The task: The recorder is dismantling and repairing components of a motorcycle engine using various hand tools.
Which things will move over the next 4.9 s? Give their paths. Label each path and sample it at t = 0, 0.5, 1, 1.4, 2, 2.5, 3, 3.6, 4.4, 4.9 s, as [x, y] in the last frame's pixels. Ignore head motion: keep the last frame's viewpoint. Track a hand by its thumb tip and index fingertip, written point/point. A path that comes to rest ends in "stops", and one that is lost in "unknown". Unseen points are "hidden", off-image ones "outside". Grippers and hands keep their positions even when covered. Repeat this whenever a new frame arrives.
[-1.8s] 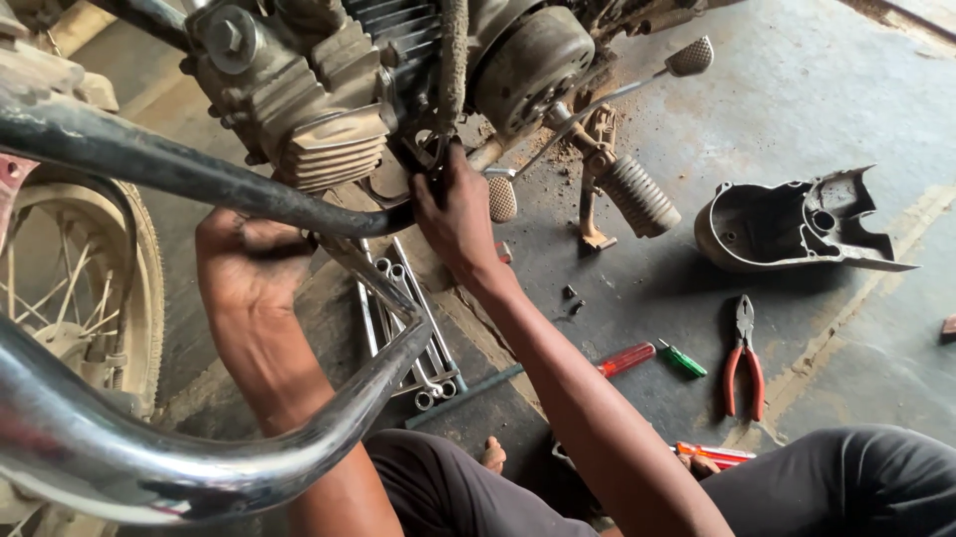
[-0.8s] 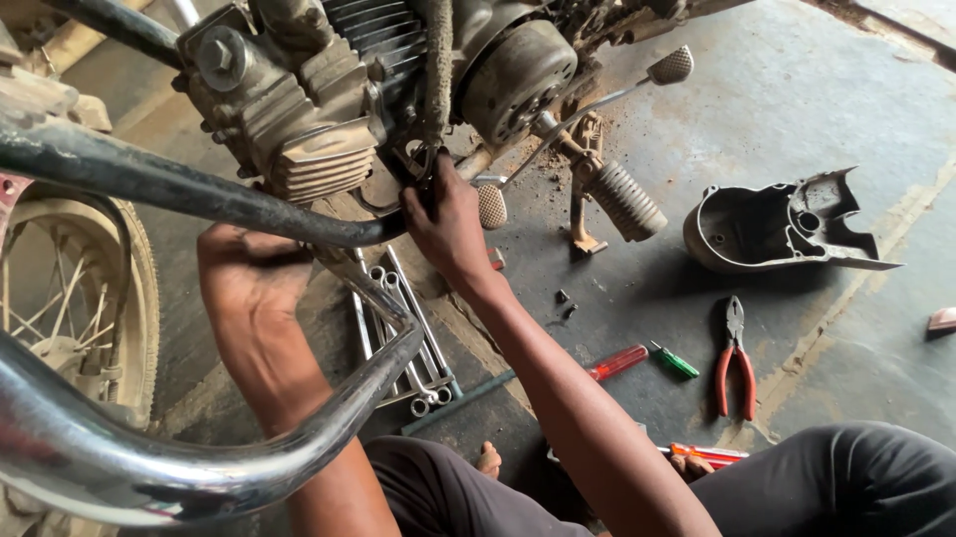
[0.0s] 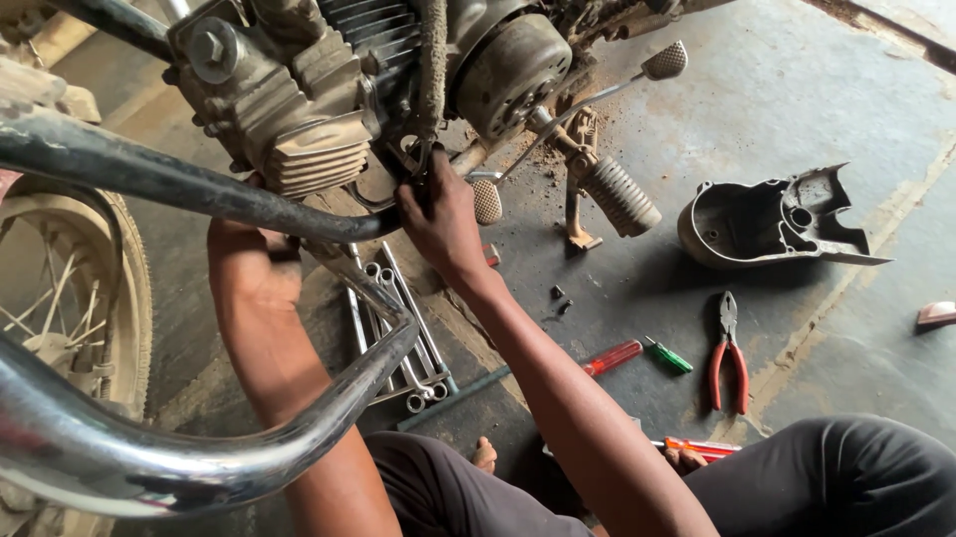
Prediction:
left hand: [260, 185]/[272, 173] [188, 178]/[230, 187] [185, 194]/[214, 164] [162, 207]/[204, 189] [201, 201]/[220, 161] [166, 213]/[206, 200] [205, 212]/[246, 205] [218, 209]/[262, 205] [252, 174]/[255, 207] [244, 181]/[248, 208]

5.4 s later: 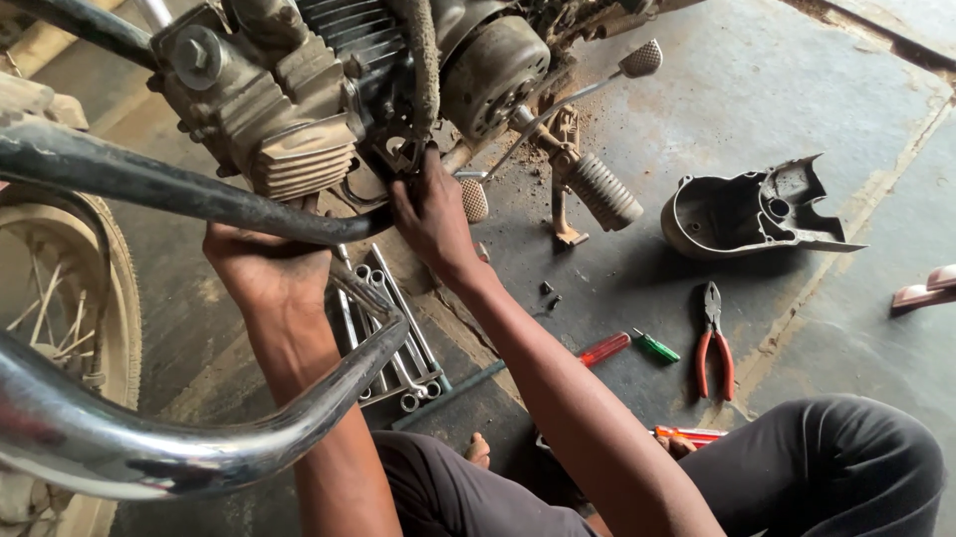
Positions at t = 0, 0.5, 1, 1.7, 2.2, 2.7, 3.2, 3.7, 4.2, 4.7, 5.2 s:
left hand: [232, 190]/[242, 197] [195, 186]/[220, 196] [155, 201]/[175, 147] [187, 177]/[216, 138] [168, 199]/[212, 169] [201, 168]/[221, 137] [203, 166]/[229, 132] [190, 184]/[220, 158] [214, 176]/[231, 131] [212, 195]/[201, 153] [203, 180]/[231, 137]

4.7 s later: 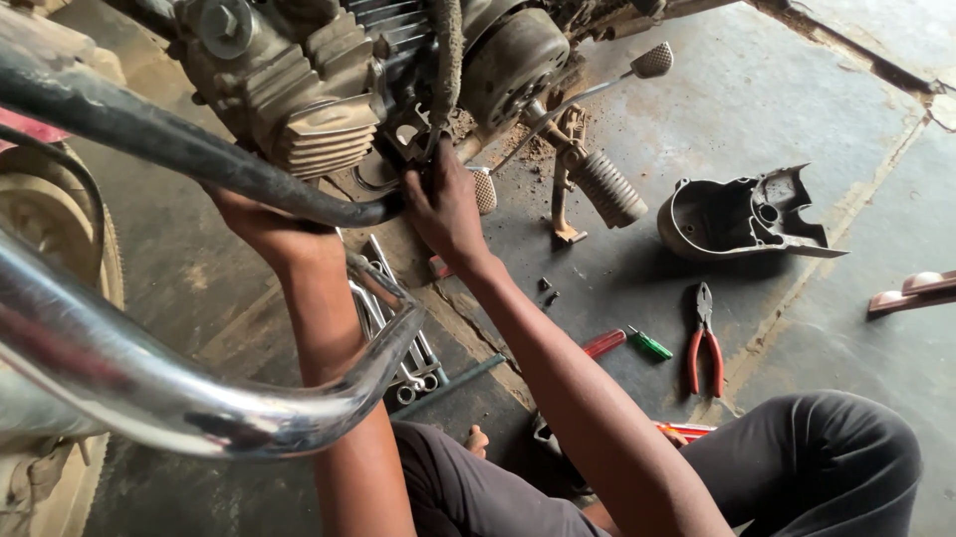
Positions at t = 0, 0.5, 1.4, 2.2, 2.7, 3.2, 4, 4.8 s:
left hand: [212, 174]/[201, 130] [203, 158]/[235, 115] [193, 182]/[234, 197] [185, 183]/[210, 211] [173, 194]/[185, 210] [146, 194]/[185, 192] [156, 194]/[180, 204] [151, 179]/[194, 203]
right hand: [411, 171]/[426, 154] [410, 168]/[426, 156] [387, 187]/[388, 151] [385, 188]/[386, 158] [398, 188]/[398, 146] [399, 189]/[398, 150] [391, 183]/[404, 167] [393, 181]/[403, 166]

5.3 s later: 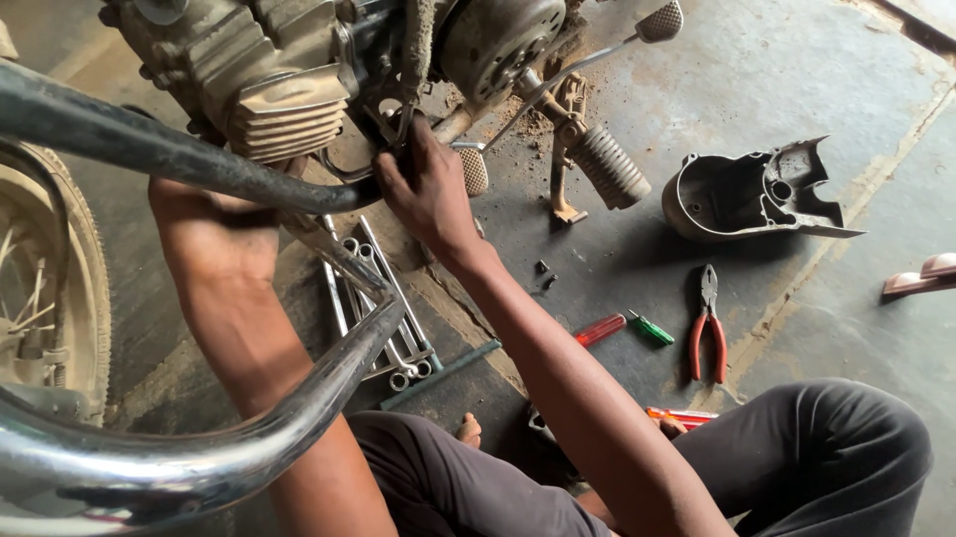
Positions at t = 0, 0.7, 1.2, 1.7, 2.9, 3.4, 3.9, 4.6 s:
left hand: [178, 128]/[208, 146] [144, 138]/[169, 178] [167, 140]/[166, 175] [198, 156]/[194, 168] [213, 149]/[226, 139] [236, 148]/[224, 136] [225, 153]/[220, 132] [161, 175]/[177, 156]
right hand: [381, 154]/[390, 136] [386, 157]/[389, 124] [380, 159]/[379, 121] [366, 161]/[367, 133] [343, 170]/[354, 135] [345, 158]/[358, 150] [354, 162]/[363, 130] [337, 178]/[359, 125]

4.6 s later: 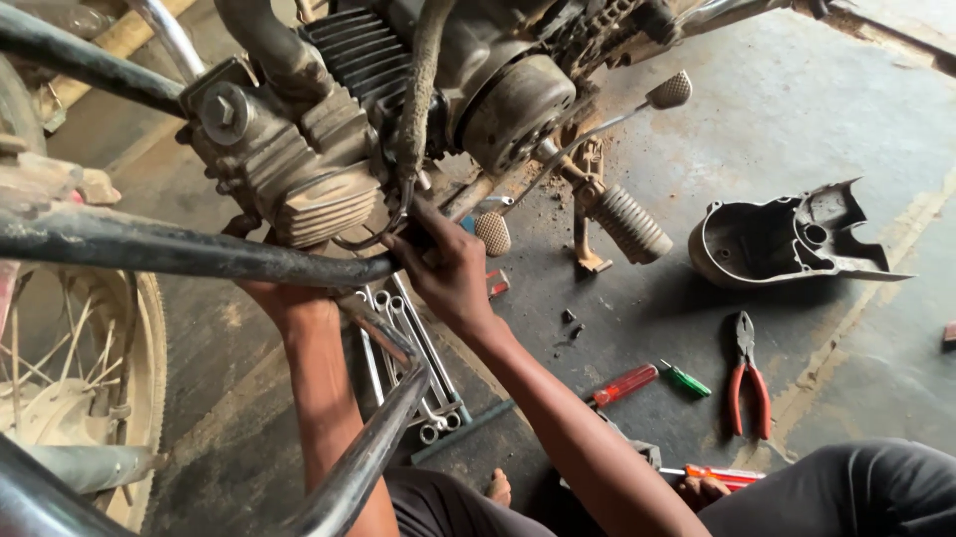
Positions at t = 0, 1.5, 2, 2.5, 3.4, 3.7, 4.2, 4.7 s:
small dark metal bolt: [569, 315] hidden hidden [407, 305] hidden hidden hidden hidden
left hand: [235, 238]/[246, 219] [223, 250]/[253, 207] [255, 245]/[258, 229] [232, 253]/[236, 228] [317, 251]/[263, 227] [327, 249]/[268, 224] [341, 249]/[288, 232] [322, 249]/[282, 235]
right hand: [385, 235]/[404, 187] [536, 338]/[542, 310] [590, 347]/[590, 334] [418, 324]/[417, 314] [335, 286]/[344, 249] [338, 276]/[348, 240] [345, 275]/[354, 233] [340, 274]/[343, 244]

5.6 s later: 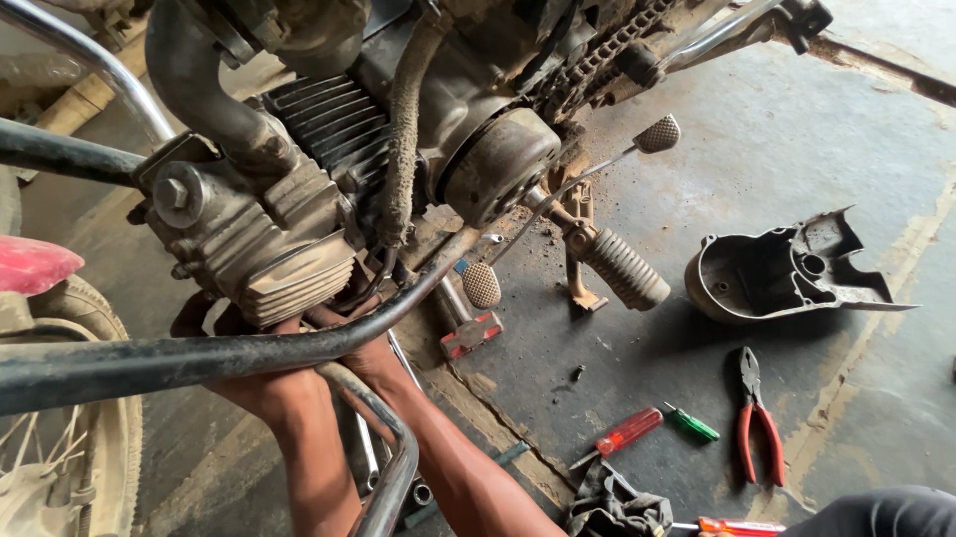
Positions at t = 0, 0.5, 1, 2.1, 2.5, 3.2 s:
left hand: [197, 309]/[206, 298] [273, 292]/[195, 293] [244, 303]/[228, 287] [273, 267]/[226, 245] [290, 284]/[239, 255] [256, 301]/[222, 305]
right hand: [298, 302]/[317, 250] [294, 298]/[308, 252] [301, 306]/[311, 268] [315, 318]/[312, 290] [328, 322]/[328, 289] [332, 327]/[346, 307]

